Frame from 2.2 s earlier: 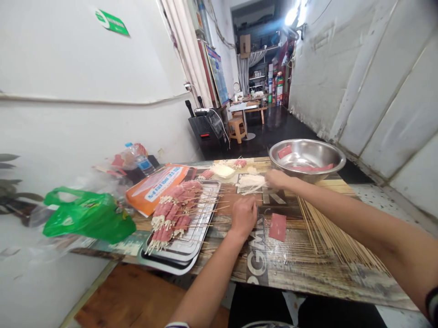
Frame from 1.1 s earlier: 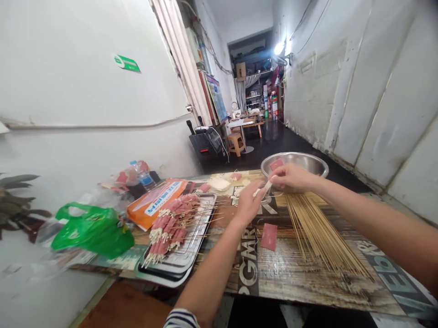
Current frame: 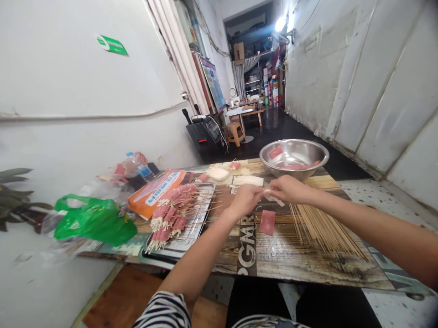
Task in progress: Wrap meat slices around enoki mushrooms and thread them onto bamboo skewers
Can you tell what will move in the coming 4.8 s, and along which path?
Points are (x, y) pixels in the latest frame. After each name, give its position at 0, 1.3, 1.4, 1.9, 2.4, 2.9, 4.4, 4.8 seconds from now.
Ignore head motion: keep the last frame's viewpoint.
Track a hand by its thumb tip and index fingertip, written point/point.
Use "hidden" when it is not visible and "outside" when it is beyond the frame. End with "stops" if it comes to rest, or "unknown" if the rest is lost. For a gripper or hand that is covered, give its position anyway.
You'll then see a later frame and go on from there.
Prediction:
small bunch of enoki mushrooms: (268, 194) (267, 225) (268, 226) (268, 228) hidden hidden hidden hidden
left hand: (267, 192)/(268, 196) (266, 222)/(268, 223) (266, 224)/(269, 225) (268, 225)/(271, 228) (270, 229)/(273, 226) (268, 227)/(270, 225) (263, 227)/(259, 233) (261, 227)/(258, 231)
right hand: (266, 193)/(272, 197) (268, 225)/(265, 228) (268, 227)/(266, 230) (270, 232)/(272, 234) (270, 224)/(266, 223) (273, 230)/(264, 223) (264, 228)/(264, 228) (264, 227)/(266, 230)

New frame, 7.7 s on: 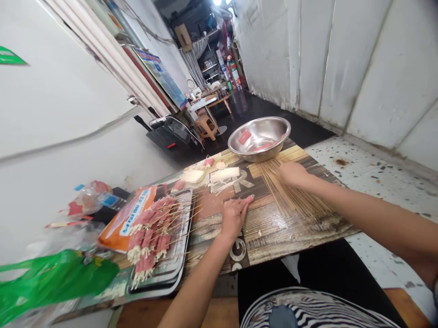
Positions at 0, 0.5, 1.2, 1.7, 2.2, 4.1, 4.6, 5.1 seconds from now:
pink meat slice: (248, 200) (249, 198) (249, 198) (249, 198) (250, 199) (257, 182) stops
bamboo skewer: hidden (276, 197) (264, 212) (262, 211) (256, 202) hidden hidden hidden
pink meat slice: (244, 137) (244, 137) (244, 137) (244, 137) (244, 137) (244, 137) (248, 168) (253, 214)
left hand: (249, 203)/(252, 200) (248, 202)/(251, 200) (249, 201)/(252, 201) (249, 201)/(253, 201) (250, 203)/(254, 201) (236, 200)/(238, 213) (235, 197)/(237, 209) (231, 196)/(233, 204)
right hand: (284, 176)/(283, 174) (282, 204)/(280, 202) (279, 225)/(277, 226) (277, 223)/(274, 225) (264, 210)/(261, 209) unknown

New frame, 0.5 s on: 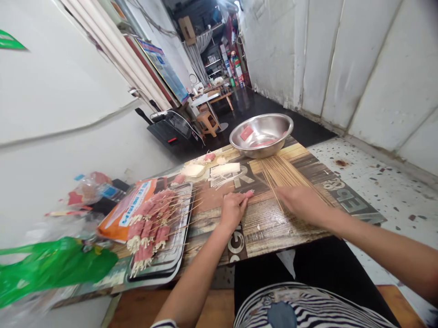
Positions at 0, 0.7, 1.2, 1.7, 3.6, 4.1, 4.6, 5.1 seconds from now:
pink meat slice: (248, 194) (249, 194) (249, 194) (249, 195) (257, 179) stops
bamboo skewer: (275, 194) (263, 209) (261, 207) (255, 198) hidden hidden hidden hidden
pink meat slice: (246, 133) (246, 133) (246, 133) (246, 133) (246, 133) (247, 163) (250, 209) (250, 207)
left hand: (247, 198)/(251, 197) (248, 198)/(251, 197) (249, 198)/(252, 197) (249, 199)/(253, 197) (235, 196)/(237, 208) (234, 192)/(236, 205) (231, 192)/(232, 200) (235, 191)/(236, 199)
right hand: (282, 200)/(279, 199) (277, 221)/(275, 223) (275, 219)/(272, 221) (263, 207)/(260, 205) unknown

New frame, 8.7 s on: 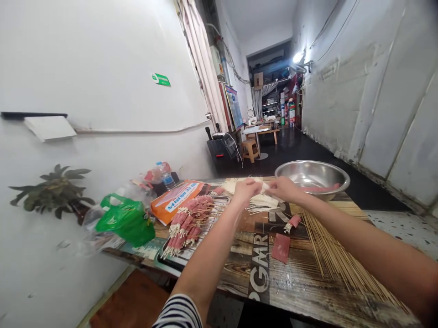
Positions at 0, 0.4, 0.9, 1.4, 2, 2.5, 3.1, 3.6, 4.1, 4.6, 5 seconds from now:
small bunch of enoki mushrooms: (263, 186) (265, 188) (269, 200) (270, 202) (229, 190) (257, 209) (277, 206) (281, 207) (279, 205) (279, 234) (280, 243)
left hand: (266, 182)/(263, 182) (267, 191)/(267, 189) (268, 192)/(269, 194) (270, 193)/(271, 191) (235, 186)/(238, 191) (262, 198)/(262, 197) (284, 208)/(284, 214) (288, 210)/(284, 220) (279, 204)/(283, 200) (282, 237)/(281, 234) (281, 251)/(283, 256)
right hand: (266, 191)/(270, 196) (265, 197)/(274, 199) (269, 189)/(268, 193) (270, 192)/(274, 195) (266, 186)/(270, 185) (257, 196)/(256, 196) (283, 195)/(286, 199) (287, 209)/(291, 215) (276, 206)/(282, 210) (276, 236)/(282, 239) (282, 255)/(277, 257)

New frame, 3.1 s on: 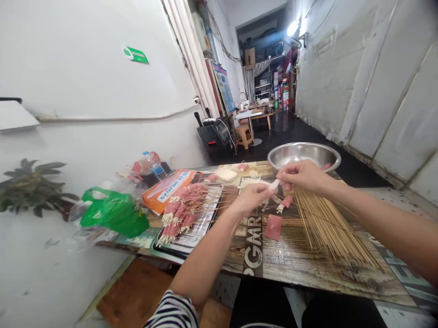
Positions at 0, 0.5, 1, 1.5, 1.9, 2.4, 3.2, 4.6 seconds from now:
small bunch of enoki mushrooms: (270, 190) (275, 190) (272, 188) (272, 216) (273, 224) (275, 233) hidden hidden
left hand: (277, 191)/(277, 196) (281, 193)/(277, 202) (272, 188)/(276, 183) (275, 219)/(274, 216) (274, 231)/(276, 235) (274, 241)/(277, 238) (274, 236)/(279, 234) (274, 231)/(269, 235)
right hand: (276, 178)/(279, 182) (280, 192)/(283, 197) (269, 189)/(275, 193) (270, 217)/(275, 220) (275, 235)/(271, 237) (281, 239)/(279, 241) (278, 232)/(280, 238) unknown

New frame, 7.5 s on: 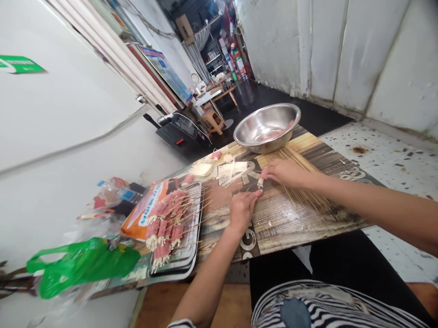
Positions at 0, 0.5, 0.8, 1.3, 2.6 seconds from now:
pink meat slice: (266, 171) (266, 170) (266, 177) (276, 201) (273, 202)
small bunch of enoki mushrooms: hidden (261, 179) (261, 189) (270, 210) (266, 210)
bamboo skewer: hidden hidden (284, 177) (290, 204) (286, 206)

